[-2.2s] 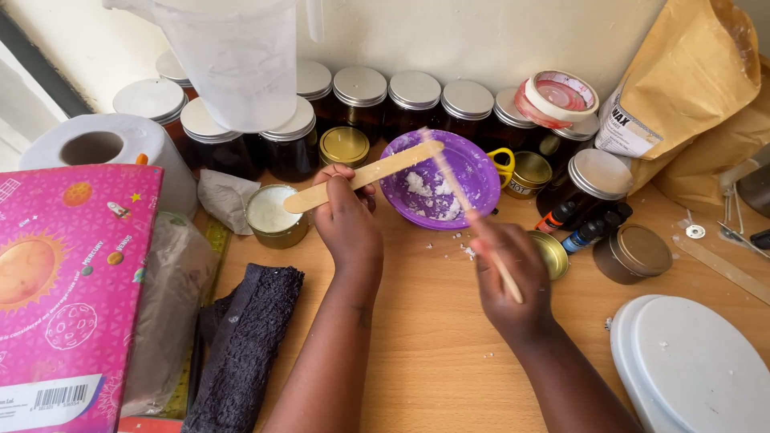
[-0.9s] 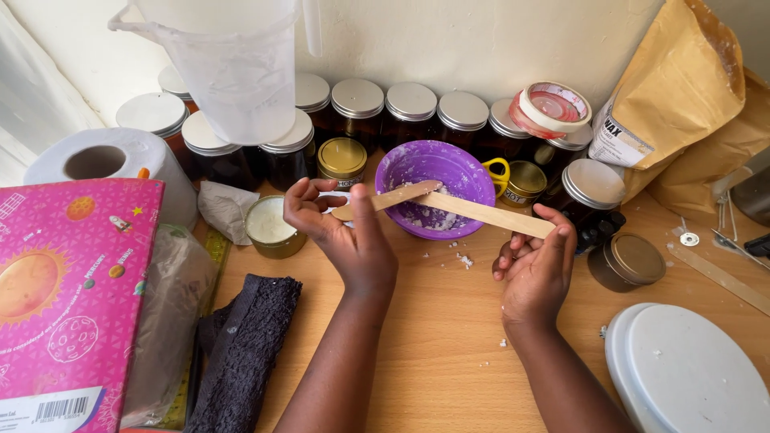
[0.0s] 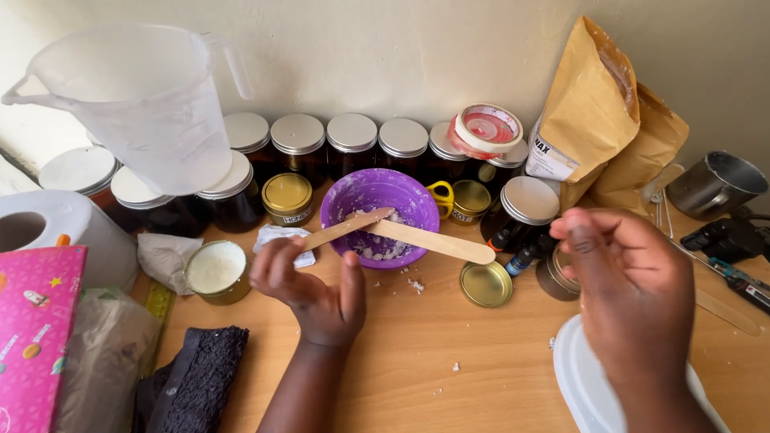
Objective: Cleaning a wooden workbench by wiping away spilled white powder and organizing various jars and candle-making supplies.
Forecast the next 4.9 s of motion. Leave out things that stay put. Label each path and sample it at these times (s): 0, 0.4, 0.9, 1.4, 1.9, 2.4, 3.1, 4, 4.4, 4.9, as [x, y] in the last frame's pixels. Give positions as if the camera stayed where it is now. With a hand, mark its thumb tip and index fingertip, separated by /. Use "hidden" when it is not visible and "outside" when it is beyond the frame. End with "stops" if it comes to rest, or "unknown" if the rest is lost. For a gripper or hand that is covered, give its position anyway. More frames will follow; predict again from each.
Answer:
round bronze tin: [556, 277] [556, 277] [581, 268] [630, 243] [647, 244] stops
gold tin lid: [486, 283] [486, 283] [486, 283] [486, 283] [503, 292] [587, 257] [602, 238] [667, 232] stops
small bottle with white-green label: [540, 245] [540, 245] [540, 245] [540, 245] [540, 245] [540, 245] [540, 245] [550, 246] [591, 250] [603, 233]
left hand: [345, 256]/[301, 245] [358, 255]/[326, 238] [375, 260]/[365, 249] [375, 257]/[377, 278] [364, 253]/[368, 273] [362, 253]/[364, 280] [360, 252]/[358, 283] [361, 249]/[368, 269] [359, 250]/[359, 280] [359, 251]/[359, 278]
right hand: [575, 220]/[566, 218] [576, 263]/[606, 236] [562, 288]/[573, 250] [564, 274]/[586, 245] [513, 324]/[513, 319] [597, 281]/[598, 287] [605, 260]/[606, 259] [550, 257]/[554, 215] [586, 256]/[590, 246] [598, 233]/[612, 225]

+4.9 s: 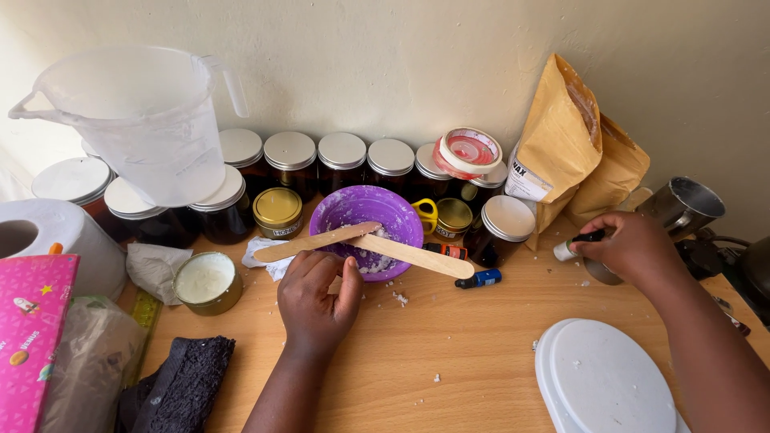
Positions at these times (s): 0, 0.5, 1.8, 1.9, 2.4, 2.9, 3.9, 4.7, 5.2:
small bottle with white-green label: [574, 247] [627, 301] [676, 274] stops
white kitchen scale: [608, 385] [608, 385] [608, 385] [608, 385] [631, 402] [620, 406] [665, 375] [659, 370] [715, 401]
right hand: [570, 247]/[583, 240] [623, 302]/[632, 296] [678, 287]/[690, 290] [709, 311]/[690, 294] [536, 402]/[568, 330] outside/[588, 365] [660, 387]/[684, 338] [669, 423]/[675, 419] unknown

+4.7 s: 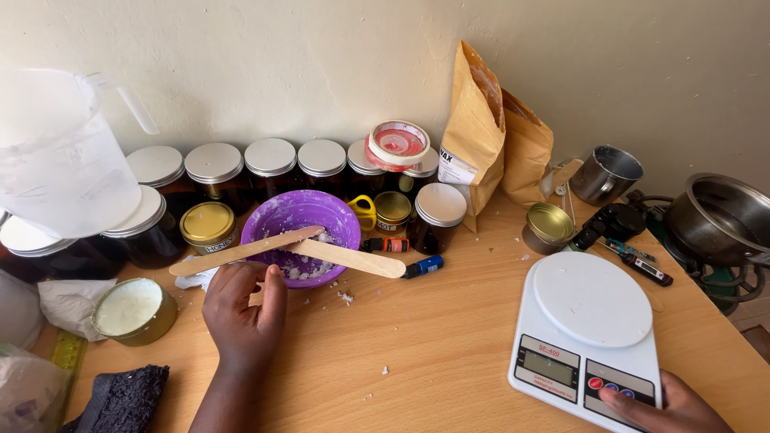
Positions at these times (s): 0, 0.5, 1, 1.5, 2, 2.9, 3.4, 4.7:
small bottle with blue label: [423, 267] [423, 267] [423, 267] [420, 267] [466, 262] [505, 236] stops
white kitchen scale: [587, 334] [638, 354] [690, 374] [681, 373] stops

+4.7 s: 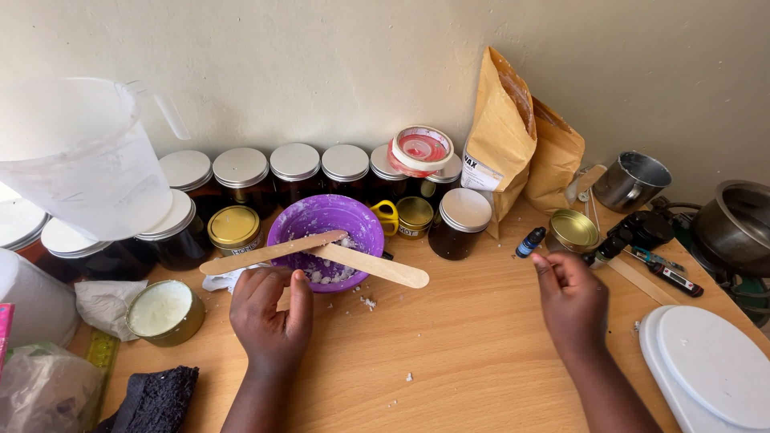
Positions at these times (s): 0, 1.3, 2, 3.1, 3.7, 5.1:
dark navy towel: [154, 402] [124, 407] [391, 262] [522, 359] [528, 364] [509, 385]
left hand: [295, 270]/[302, 289] [301, 269]/[305, 284] [308, 269]/[308, 287] [502, 389]/[507, 369] outside/[559, 431] [498, 389]/[489, 353]
right hand: [536, 261]/[538, 263] outside [418, 293]/[418, 256] [523, 361]/[525, 350] [529, 362]/[529, 358] [546, 363]/[522, 349]

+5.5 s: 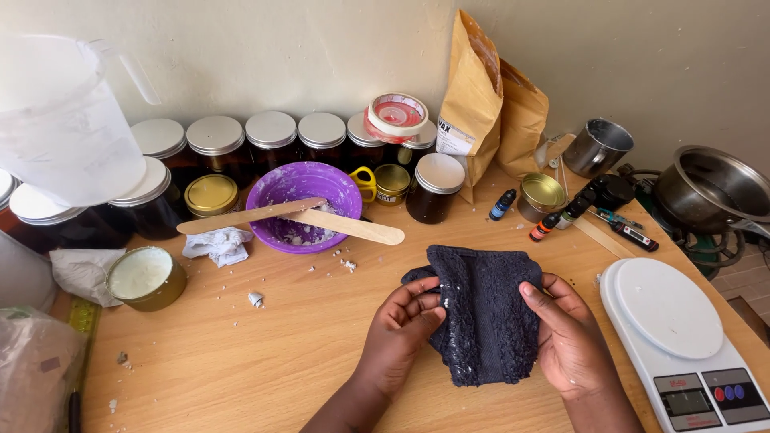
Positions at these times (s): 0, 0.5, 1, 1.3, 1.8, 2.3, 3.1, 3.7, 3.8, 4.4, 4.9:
dark navy towel: [481, 313] [537, 277] [569, 234] [549, 227] [551, 225] [552, 227] [581, 192] [587, 185] [587, 184] [571, 196] [582, 185]
left hand: [440, 312]/[438, 282] [421, 303]/[412, 276] [418, 308]/[421, 290] [412, 306]/[414, 293] [411, 304]/[415, 294] [560, 373]/[577, 297] [534, 359]/[553, 300] [513, 366]/[472, 355] [523, 346]/[496, 335] [570, 295]/[563, 208] [585, 339]/[585, 247]
right hand: [528, 288]/[524, 277] [632, 219]/[636, 205] [621, 156]/[640, 132] [595, 149]/[624, 131] [585, 145]/[608, 124] [584, 153]/[608, 131] [624, 97]/[662, 77] [634, 91]/[670, 68] [636, 93]/[671, 69] [594, 111]/[623, 95] [608, 95]/[636, 80]

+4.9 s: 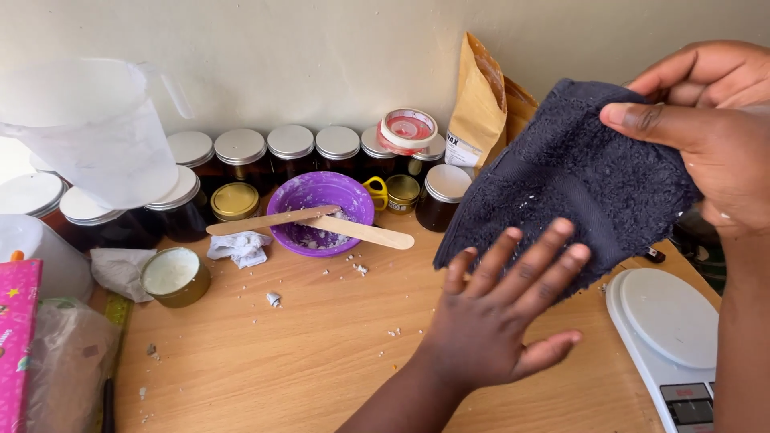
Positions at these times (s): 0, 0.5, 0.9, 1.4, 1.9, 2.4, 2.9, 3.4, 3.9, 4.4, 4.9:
dark navy towel: [575, 190] [592, 198] [622, 176] [596, 279] [510, 301] [378, 364] [220, 409] [252, 387] stops
crumpled white tissue: [239, 248] [239, 248] [239, 248] [239, 248] [239, 248] [239, 248] [239, 248] [252, 246] [305, 310] [446, 298] [480, 294]
left hand: [584, 334]/[582, 248] [506, 320]/[472, 335] [472, 263]/[497, 280] [471, 282]/[487, 266] [499, 260]/[508, 281] [355, 332]/[340, 314] [194, 351]/[177, 336] [222, 263]/[235, 263] [293, 300]/[289, 314] [425, 287]/[418, 294] [487, 301]/[476, 275]
right hand: [601, 111]/[627, 98] [633, 99]/[667, 85] [731, 51]/[744, 48] [677, 191]/[701, 181] [501, 339]/[481, 289] [430, 328]/[398, 320] [280, 405]/[273, 368] [319, 364]/[319, 340] [348, 342]/[339, 317] [471, 306]/[469, 301] [503, 298]/[500, 288]

